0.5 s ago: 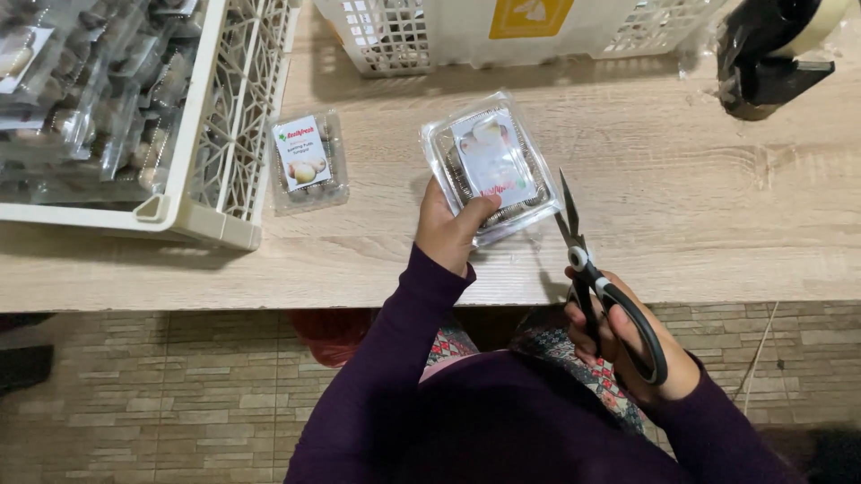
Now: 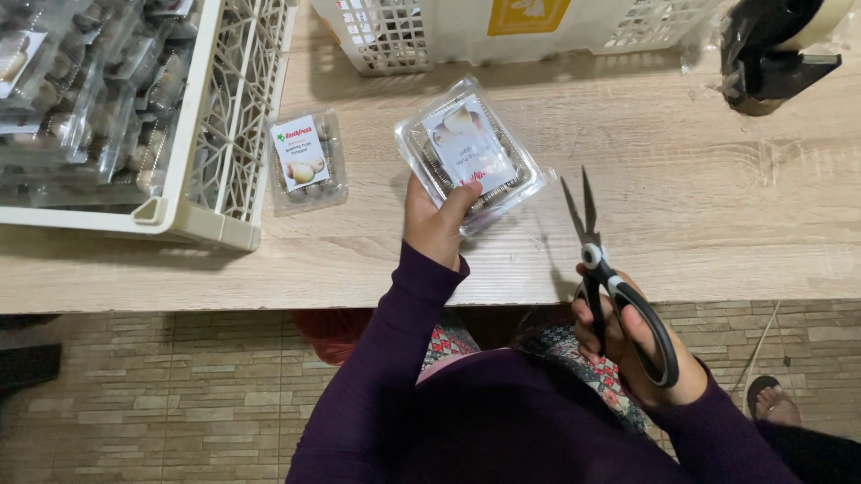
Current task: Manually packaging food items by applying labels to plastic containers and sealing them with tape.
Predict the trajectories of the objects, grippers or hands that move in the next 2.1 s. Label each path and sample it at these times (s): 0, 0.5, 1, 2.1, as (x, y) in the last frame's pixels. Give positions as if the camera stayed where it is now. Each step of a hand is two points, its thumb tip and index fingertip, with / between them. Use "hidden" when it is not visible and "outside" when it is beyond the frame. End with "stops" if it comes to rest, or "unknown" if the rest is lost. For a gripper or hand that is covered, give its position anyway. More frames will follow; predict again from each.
clear plastic food container with label: (470, 153) (467, 152) (468, 154) (500, 166)
black-handled scissors: (605, 282) (589, 284) (588, 287) (605, 276)
left hand: (476, 184)/(449, 156) (470, 183)/(454, 152) (470, 186)/(459, 153) (499, 195)/(488, 161)
right hand: (635, 309)/(586, 262) (602, 318)/(576, 293) (604, 320)/(577, 289) (631, 307)/(577, 272)

